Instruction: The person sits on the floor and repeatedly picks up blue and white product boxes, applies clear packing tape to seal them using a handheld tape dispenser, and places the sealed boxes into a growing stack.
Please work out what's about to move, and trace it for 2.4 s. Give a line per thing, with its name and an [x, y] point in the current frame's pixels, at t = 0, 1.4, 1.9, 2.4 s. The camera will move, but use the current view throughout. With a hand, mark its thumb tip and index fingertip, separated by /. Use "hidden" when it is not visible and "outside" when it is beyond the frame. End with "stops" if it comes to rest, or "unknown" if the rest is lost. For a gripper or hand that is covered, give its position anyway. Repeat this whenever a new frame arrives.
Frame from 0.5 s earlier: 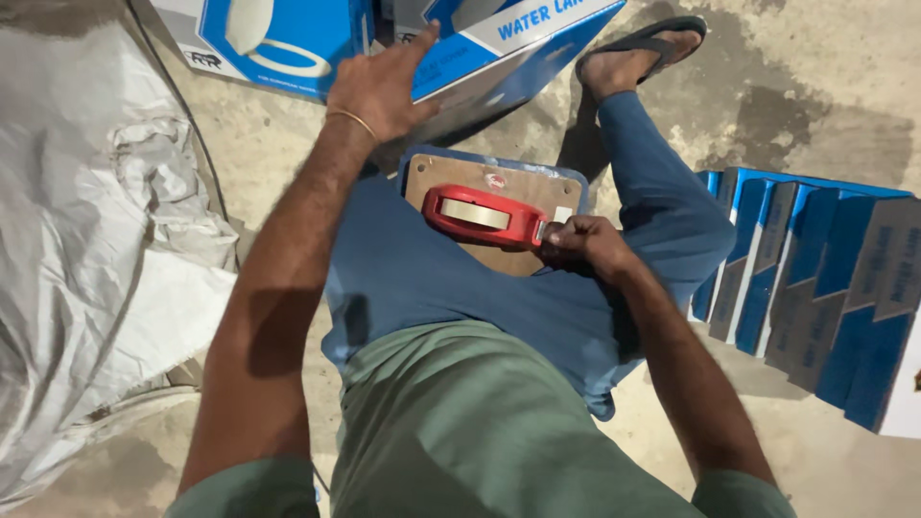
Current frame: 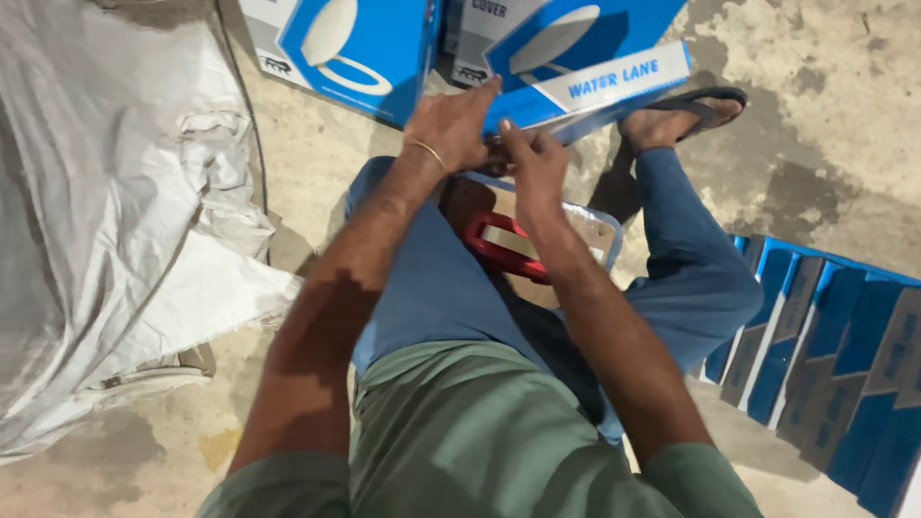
blue and white toilet seat cover box: [583, 79] outside outside outside
right hand: [511, 134]/[509, 146] outside outside outside

